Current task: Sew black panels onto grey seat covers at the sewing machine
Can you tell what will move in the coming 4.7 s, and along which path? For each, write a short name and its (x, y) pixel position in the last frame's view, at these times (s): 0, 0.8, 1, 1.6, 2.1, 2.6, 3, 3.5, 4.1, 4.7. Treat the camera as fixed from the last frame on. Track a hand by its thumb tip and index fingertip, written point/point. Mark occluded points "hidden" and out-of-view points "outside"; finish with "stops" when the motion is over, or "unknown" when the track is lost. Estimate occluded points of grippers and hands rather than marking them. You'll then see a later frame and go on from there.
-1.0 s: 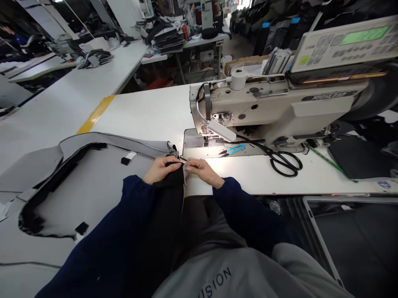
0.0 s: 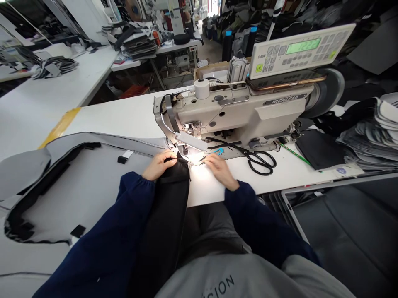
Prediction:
grey seat cover with black panel: (95, 195) (88, 207) (89, 206) (82, 208) (75, 210) (68, 214) (64, 216) (56, 220) (50, 224) (46, 226)
large black scissors: (249, 154) (254, 166) (222, 178) (187, 187) (192, 185) (192, 184) (186, 183) (183, 185) (177, 183) (177, 187)
narrow black strip: hidden (222, 146) (207, 161) (194, 171) stops
left hand: (178, 160)/(177, 163) (158, 180)/(165, 182) (158, 184)/(165, 187) (156, 186)/(165, 187) (158, 187)/(166, 187) (156, 188)/(159, 189) (154, 188)/(151, 188) (145, 188)/(146, 189) (141, 188)/(141, 189) (138, 188)/(138, 180)
right hand: (208, 161)/(206, 164) (258, 170)/(253, 158) (223, 198)/(218, 176) (194, 197)/(186, 183) (197, 198)/(190, 184) (199, 196)/(192, 181) (194, 202)/(184, 179) (194, 196)/(187, 182) (187, 201)/(183, 178) (188, 197)/(184, 181)

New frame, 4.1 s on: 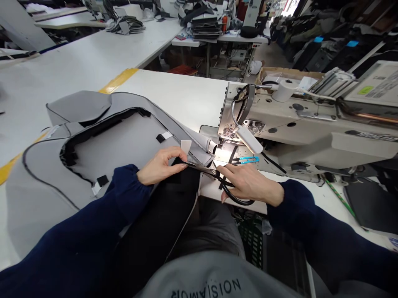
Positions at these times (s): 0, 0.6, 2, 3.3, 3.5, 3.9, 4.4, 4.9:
grey seat cover with black panel: (119, 161) (116, 162) (102, 182) (90, 176) (91, 174) (97, 181) (92, 179) (83, 181)
large black scissors: (216, 174) (215, 176) (294, 177) stops
left hand: (188, 164)/(185, 164) (185, 163)/(186, 156) (183, 246)/(190, 218) (159, 165)/(146, 147) (157, 155)/(156, 139) (172, 172)/(176, 171) (158, 171)/(166, 164) (155, 140)/(165, 156)
right hand: (219, 194)/(220, 171) (219, 191)/(220, 174) (209, 183)/(206, 177) (188, 162)/(190, 154) (181, 159)/(179, 157) (177, 164)/(182, 162) (181, 152)/(183, 155) (166, 169)/(168, 168)

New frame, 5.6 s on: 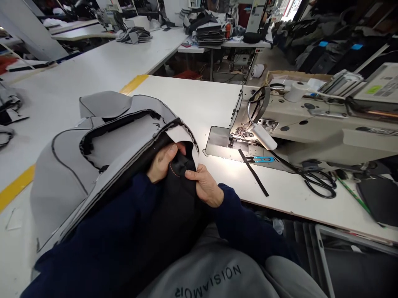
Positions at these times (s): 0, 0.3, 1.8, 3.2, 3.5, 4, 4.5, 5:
grey seat cover with black panel: (121, 170) (120, 160) (116, 167) (181, 140) (187, 140) (184, 140) stops
left hand: (174, 147)/(183, 155) (180, 153)/(176, 158) (193, 142)/(180, 156) (237, 133)/(227, 142) (239, 142)/(229, 146) (232, 138)/(223, 143) (231, 140)/(230, 140) (236, 137)/(231, 143)
right hand: (185, 174)/(182, 169) (194, 157)/(189, 153) (186, 169)/(183, 164) (238, 147)/(235, 146) (238, 148)/(236, 148) (236, 147)/(231, 144) (231, 155)/(232, 163) (239, 150)/(233, 149)

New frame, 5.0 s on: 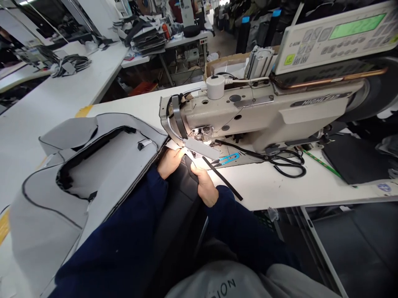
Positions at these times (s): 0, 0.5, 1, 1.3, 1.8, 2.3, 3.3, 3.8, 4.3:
grey seat cover with black panel: (112, 186) (115, 185) (115, 187) (116, 187) (113, 188) (113, 188) (103, 191) (51, 240) (57, 237)
left hand: (185, 148)/(186, 155) (190, 155)/(186, 160) (189, 154)/(183, 161) (190, 153)/(187, 159) (190, 155)/(186, 159) (188, 152)/(184, 156) (174, 157)/(168, 164) (143, 190)/(141, 193) (128, 212)/(138, 199)
right hand: (190, 164)/(188, 163) (194, 160)/(191, 162) (193, 160)/(190, 158) (190, 167)/(189, 159) (189, 164)/(189, 163) (191, 167)/(188, 159) (185, 174)/(185, 175) (155, 211)/(161, 212) (154, 187)/(155, 188)

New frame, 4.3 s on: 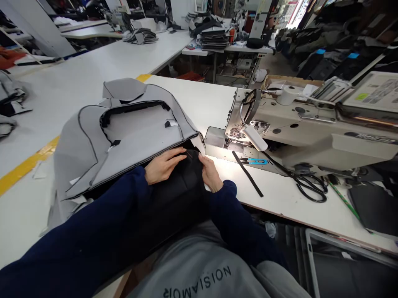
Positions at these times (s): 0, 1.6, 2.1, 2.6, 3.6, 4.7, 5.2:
grey seat cover with black panel: (134, 156) (149, 159) (165, 155) (163, 154) (159, 153) (159, 153) (164, 152)
right hand: (199, 155)/(196, 157) (189, 168)/(192, 160) (193, 188)/(190, 178) (235, 196)/(229, 186) (212, 167)/(211, 168) (236, 184)/(229, 196) (211, 182)/(207, 175)

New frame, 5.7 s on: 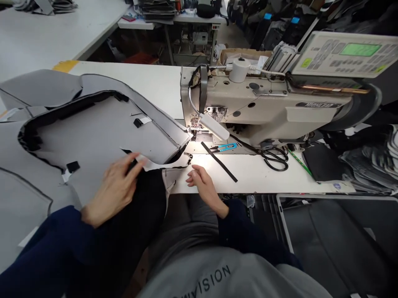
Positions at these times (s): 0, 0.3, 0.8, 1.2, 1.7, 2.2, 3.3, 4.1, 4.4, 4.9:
grey seat cover with black panel: (99, 170) (97, 156) (147, 152) (86, 164) (80, 155) (64, 153) (82, 148) (88, 155) (88, 155) (95, 150)
large black scissors: (262, 152) (262, 152) (262, 152) (260, 155) (185, 176) (178, 166) (253, 152) stops
left hand: (136, 177)/(144, 161) (189, 160)/(193, 161) (182, 158)/(177, 159) (159, 156)/(161, 161) (156, 150)/(157, 149) (157, 146)/(158, 146) (178, 154)/(176, 153) (177, 150)/(176, 149) (177, 150)/(177, 149) (181, 141)/(182, 141)
right hand: (192, 174)/(189, 172) (184, 164)/(186, 165) (206, 170)/(198, 164) (274, 165)/(272, 155) (184, 197)/(187, 170) (174, 184)/(181, 161) (182, 168)/(179, 167) (184, 165)/(184, 167) (184, 163)/(182, 165) (192, 155)/(186, 153)

